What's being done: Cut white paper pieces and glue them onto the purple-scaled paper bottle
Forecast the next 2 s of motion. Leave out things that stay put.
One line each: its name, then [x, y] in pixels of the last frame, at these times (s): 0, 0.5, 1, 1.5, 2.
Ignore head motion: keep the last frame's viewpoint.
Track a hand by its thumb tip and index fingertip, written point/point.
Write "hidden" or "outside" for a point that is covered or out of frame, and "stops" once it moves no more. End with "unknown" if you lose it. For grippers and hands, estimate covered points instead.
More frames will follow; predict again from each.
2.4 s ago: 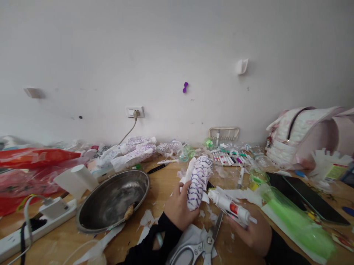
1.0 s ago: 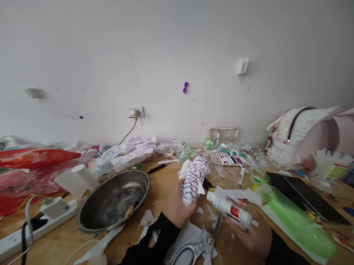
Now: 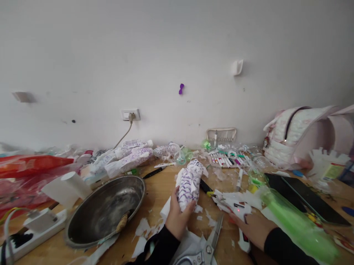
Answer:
left hand: [191, 200]/[180, 187] [190, 200]/[180, 191] [186, 197]/[177, 189] [196, 204]/[181, 189] [199, 212]/[180, 193]
right hand: [232, 212]/[245, 233] [199, 209]/[203, 218] [217, 221]/[223, 229] [205, 219]/[206, 216] [197, 230]/[197, 204]

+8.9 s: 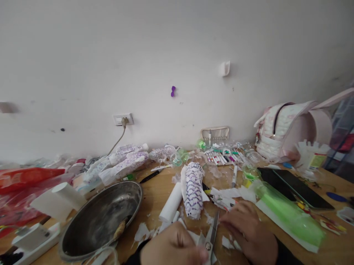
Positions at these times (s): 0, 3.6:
left hand: [208, 236]/outside [162, 185]/[166, 182]

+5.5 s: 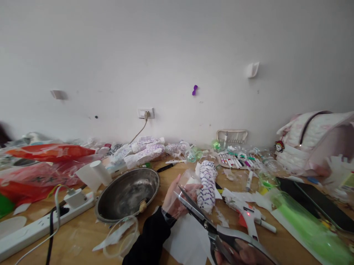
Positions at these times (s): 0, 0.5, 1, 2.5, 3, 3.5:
large grey-handled scissors: hidden [209, 223] [215, 212] [212, 218] [213, 218] hidden

